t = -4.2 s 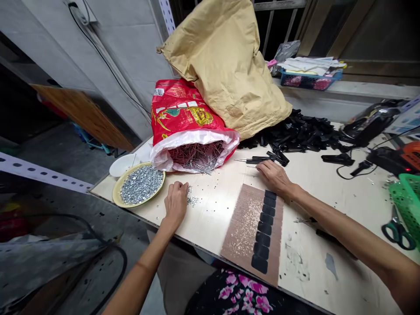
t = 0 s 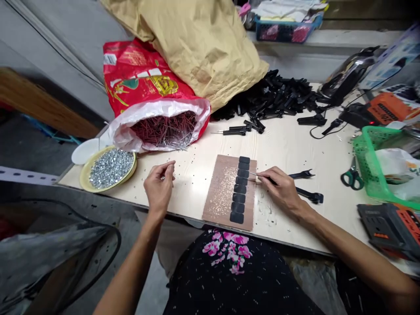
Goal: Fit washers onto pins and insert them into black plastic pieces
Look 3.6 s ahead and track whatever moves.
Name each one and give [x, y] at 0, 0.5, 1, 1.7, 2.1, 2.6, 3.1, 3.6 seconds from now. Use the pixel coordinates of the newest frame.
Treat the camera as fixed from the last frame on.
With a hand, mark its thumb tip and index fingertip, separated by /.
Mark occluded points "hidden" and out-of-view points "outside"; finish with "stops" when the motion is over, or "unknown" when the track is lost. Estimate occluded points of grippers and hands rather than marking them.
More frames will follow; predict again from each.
black plastic piece with metal pin: [269, 180] [269, 185] [252, 186] [219, 190] [218, 176] [236, 170] [242, 168] [247, 171]
left hand: [171, 171]/[173, 165] [184, 240]/[189, 241] [154, 196]/[158, 193] [156, 184]/[157, 186] [193, 167]/[192, 163] [202, 162]/[200, 159] [208, 161]/[206, 159] [211, 162]/[209, 160]
right hand: [263, 178]/[257, 175] [268, 182]/[265, 178] [254, 182]/[249, 177] [223, 183]/[216, 180] [205, 173]/[200, 169] [215, 166]/[212, 166] [220, 165]/[218, 166] [222, 165]/[222, 168]

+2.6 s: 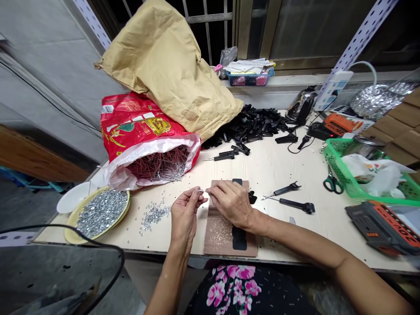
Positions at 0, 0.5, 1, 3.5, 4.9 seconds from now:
black plastic piece with metal pin: [231, 194] [234, 194] [236, 196] [284, 202] [297, 199]
black plastic piece with metal pin: [224, 157] [224, 157] [224, 157] [224, 157] [213, 177]
right hand: [212, 193]/[210, 194] [217, 192]/[216, 192] [219, 191]/[220, 194] [268, 199]/[268, 199] [208, 177]/[201, 175]

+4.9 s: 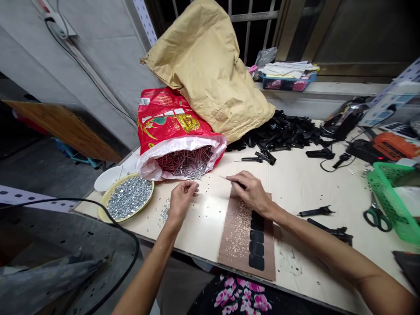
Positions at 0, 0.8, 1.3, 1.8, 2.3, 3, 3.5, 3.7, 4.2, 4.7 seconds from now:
black plastic piece with metal pin: [239, 183] [260, 195] [263, 198] [264, 199] [264, 200] [287, 201] [284, 205] [285, 225] [285, 229] [319, 215]
left hand: [197, 184]/[197, 185] [230, 188]/[228, 183] [238, 188]/[235, 184] [241, 188]/[237, 183] [247, 191]/[244, 186] [250, 194]/[248, 188] [254, 205]/[250, 189] [251, 202]/[245, 187] [247, 201]/[242, 187] [245, 201]/[242, 187]
right hand: [234, 183]/[227, 179] [244, 191]/[240, 190] [248, 192]/[248, 191] [248, 191]/[249, 193] [253, 192]/[253, 199] [278, 199]/[275, 199] [274, 213]/[273, 215] [275, 223]/[274, 229] [275, 224]/[275, 231] [300, 208]/[300, 208]

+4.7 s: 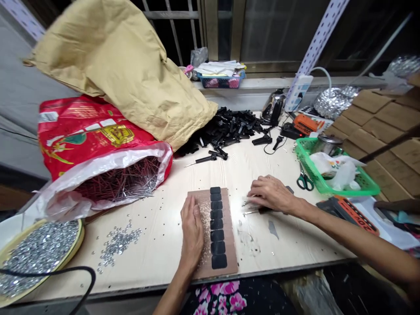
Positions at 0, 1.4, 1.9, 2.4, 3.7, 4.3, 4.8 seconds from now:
black plastic piece with metal pin: [266, 197] [272, 175] stops
black plastic piece with metal pin: [205, 159] [196, 191] [190, 203] [203, 200] [214, 202] [214, 200] [233, 201]
left hand: [196, 209]/[193, 195] [126, 219]/[132, 219] [154, 202]/[157, 201] [169, 200]/[170, 197] [184, 197]/[183, 193] [191, 198]/[191, 194] [199, 204]/[200, 197]
right hand: [245, 198]/[247, 197] [187, 193]/[182, 192] [176, 207]/[167, 204] [188, 202]/[179, 199] [195, 199]/[196, 199] [199, 201]/[202, 202] [221, 200]/[219, 201]

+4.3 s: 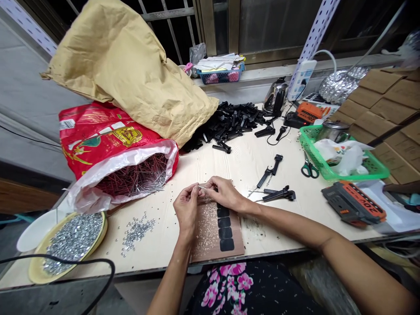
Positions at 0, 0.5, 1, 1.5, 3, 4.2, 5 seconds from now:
black plastic piece with metal pin: [220, 189] [238, 190] [245, 190] [244, 185] [244, 195] stops
left hand: [198, 187]/[197, 184] [206, 193]/[206, 188] [203, 194]/[204, 189] [203, 194]/[204, 190] [220, 198]/[221, 196] [220, 195]/[220, 193] [221, 195]/[218, 196]
right hand: [205, 190]/[208, 191] [226, 189]/[225, 190] [233, 190]/[234, 191] [233, 194]/[233, 198] [231, 198]/[229, 198] [227, 196]/[229, 201] [231, 197]/[228, 198]

